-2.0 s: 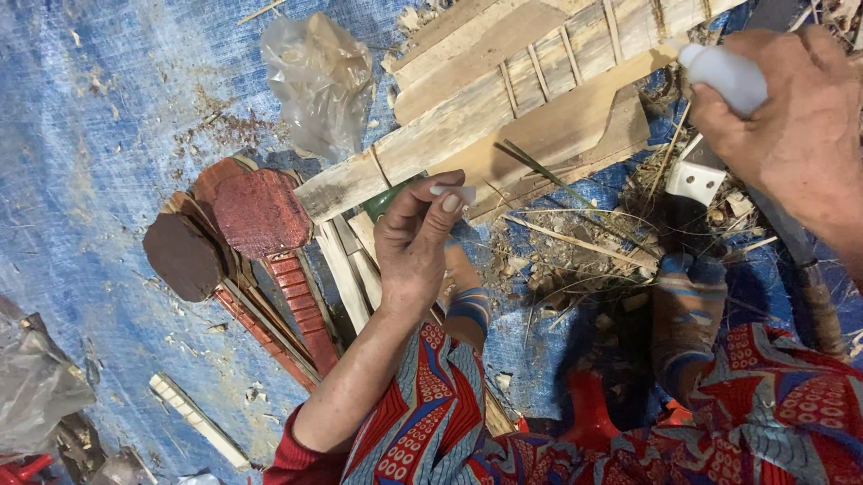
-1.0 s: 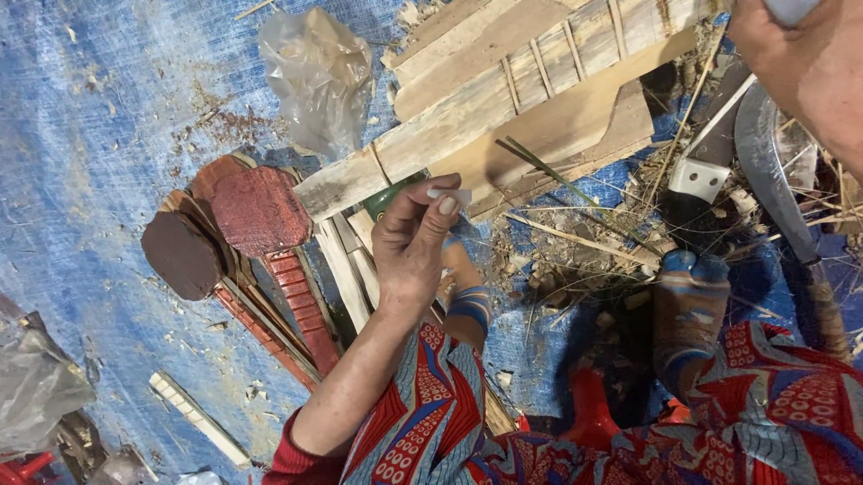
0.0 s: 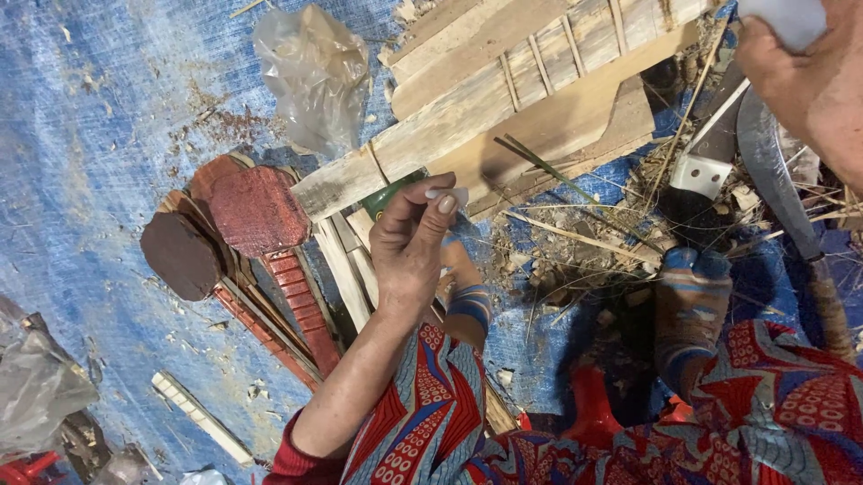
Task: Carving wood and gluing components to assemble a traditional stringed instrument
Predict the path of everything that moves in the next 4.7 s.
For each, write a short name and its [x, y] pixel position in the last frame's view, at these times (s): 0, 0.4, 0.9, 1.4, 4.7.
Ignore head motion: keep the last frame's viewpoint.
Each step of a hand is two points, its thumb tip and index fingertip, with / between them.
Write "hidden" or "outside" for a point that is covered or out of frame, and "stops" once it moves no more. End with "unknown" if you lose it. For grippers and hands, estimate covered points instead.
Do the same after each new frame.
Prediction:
small white glue bottle: [785, 19] [778, 32] [778, 38] [727, 106] hidden
small translucent bottle cap: [450, 197] [453, 196] [459, 194] [477, 188] hidden
left hand: [448, 206]/[448, 184] [451, 207]/[449, 184] [457, 207]/[453, 184] [470, 204]/[469, 179] [542, 221]/[535, 215]
right hand: [752, 30]/outside [753, 48]/outside [753, 52]/outside [713, 140]/[740, 78] unknown

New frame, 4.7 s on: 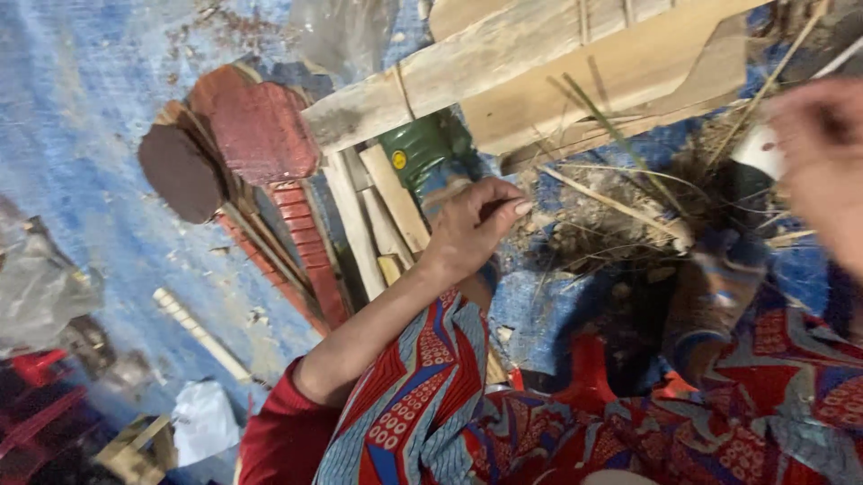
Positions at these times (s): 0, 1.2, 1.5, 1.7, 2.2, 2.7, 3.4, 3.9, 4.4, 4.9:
short bamboo fret strip: hidden [625, 117] [642, 121] [663, 146] [752, 39] outside [759, 0] outside outside outside
left hand: [527, 207]/[523, 200] [514, 216]/[508, 214] [513, 219]/[509, 214] [515, 200]/[511, 195] [688, 62]/outside [727, 50]/outside [719, 57]/outside [728, 37]/outside [721, 41]/outside [733, 28]/outside

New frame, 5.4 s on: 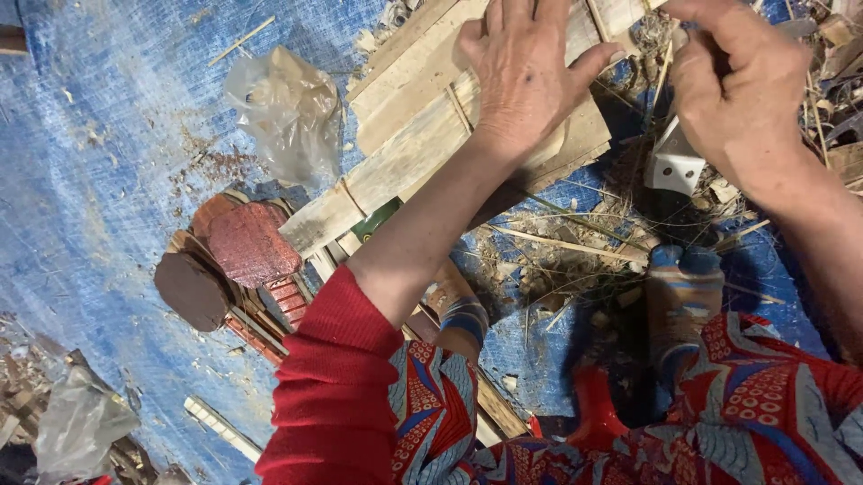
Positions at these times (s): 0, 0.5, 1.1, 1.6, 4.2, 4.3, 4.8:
long pale wooden neck with frets: [454, 132] [454, 132] [454, 132] [454, 132] [463, 152] [466, 151] [460, 168]
left hand: [621, 47]/outside [618, 48]/outside [626, 52]/outside [627, 53]/outside [408, 277]/[354, 231] [386, 282]/[337, 236] [378, 269]/[337, 225]
right hand: [697, 41]/[671, 6] [696, 60]/[679, 32] [694, 78]/[675, 53] [683, 91]/[664, 69] unknown

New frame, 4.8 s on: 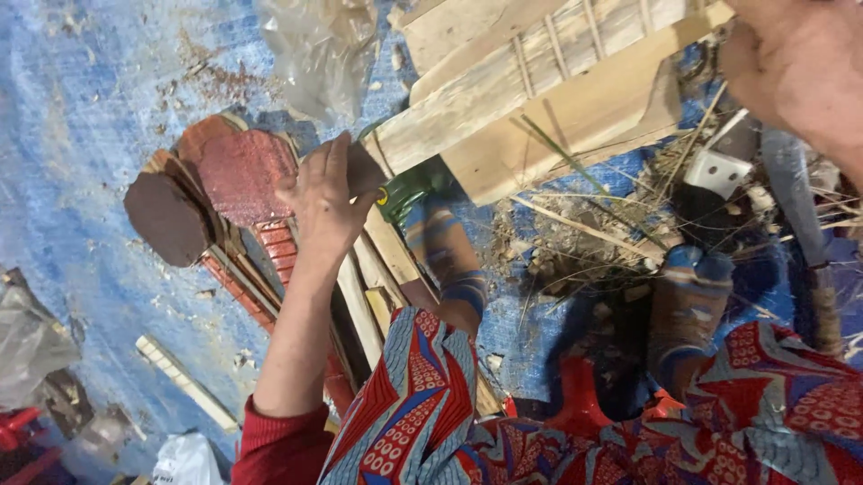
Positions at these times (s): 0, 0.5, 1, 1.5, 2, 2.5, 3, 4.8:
long pale wooden neck with frets: [526, 74] [538, 65] [531, 68] [388, 123] [388, 123] [388, 123] [388, 123] hidden
long thin bamboo stick: [584, 226] [584, 226] [584, 226] [584, 226] [559, 191] [527, 185] [544, 194] [592, 161]
left hand: [378, 192]/[348, 131] [388, 202]/[351, 134] [389, 199]/[349, 133] [391, 172]/[348, 116] [406, 168]/[384, 132] [425, 173]/[404, 139] [428, 220]/[426, 220] [292, 282]/[276, 243]
right hand: [747, 23]/outside [756, 29]/outside [738, 20]/[723, 31] [653, 136]/[665, 145] [622, 218]/[617, 210] [577, 228]/[565, 193] [603, 206]/[596, 203] [805, 203]/[788, 191]

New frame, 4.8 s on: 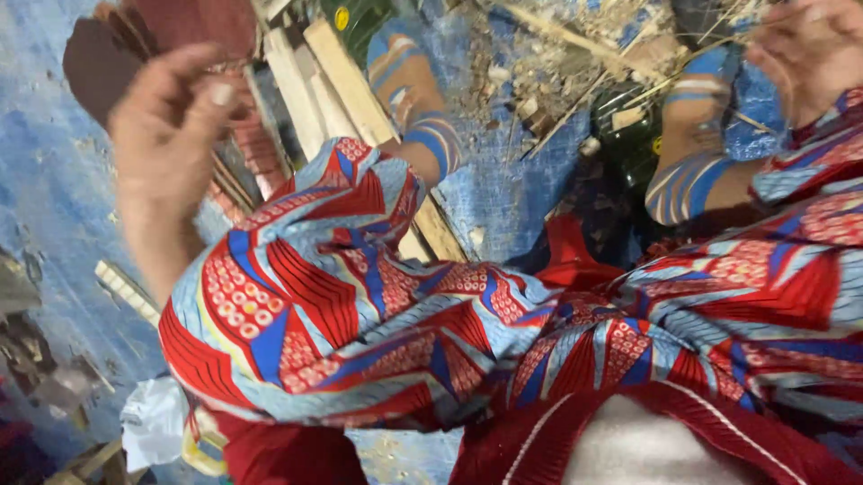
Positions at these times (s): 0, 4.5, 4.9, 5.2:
left hand: [230, 95]/[211, 51] outside outside outside

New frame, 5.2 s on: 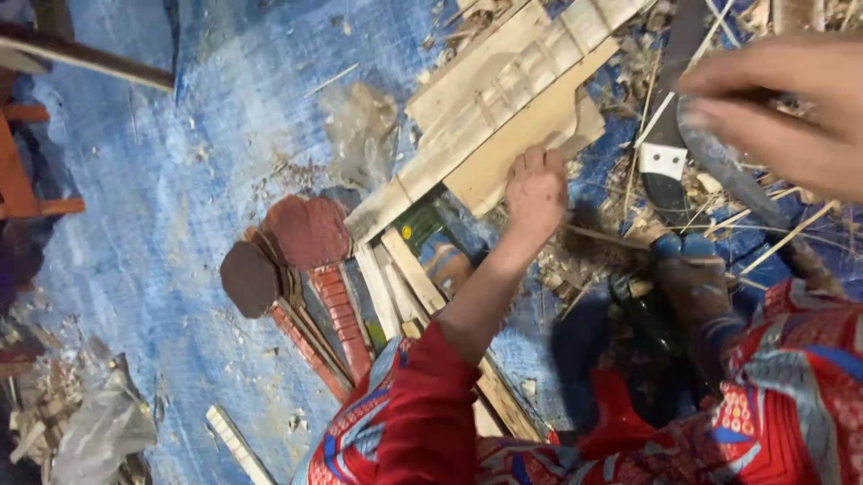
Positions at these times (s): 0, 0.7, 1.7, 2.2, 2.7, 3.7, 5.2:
short bamboo fret strip: hidden [593, 74] [581, 56] [580, 63] [581, 62] [580, 65] [573, 67]
left hand: [558, 168]/[553, 163] [582, 64]/[578, 65] [558, 23]/[553, 41] [567, 37]/[557, 38] [570, 26]/[558, 39] [569, 35]/[565, 42] [564, 37]/[560, 56]
right hand: [707, 120]/[687, 84] [614, 91]/[608, 76] [604, 85]/[598, 87] [595, 86]/[600, 92] [594, 85]/[597, 93] [593, 86]/[598, 92] [590, 94]/[606, 96]

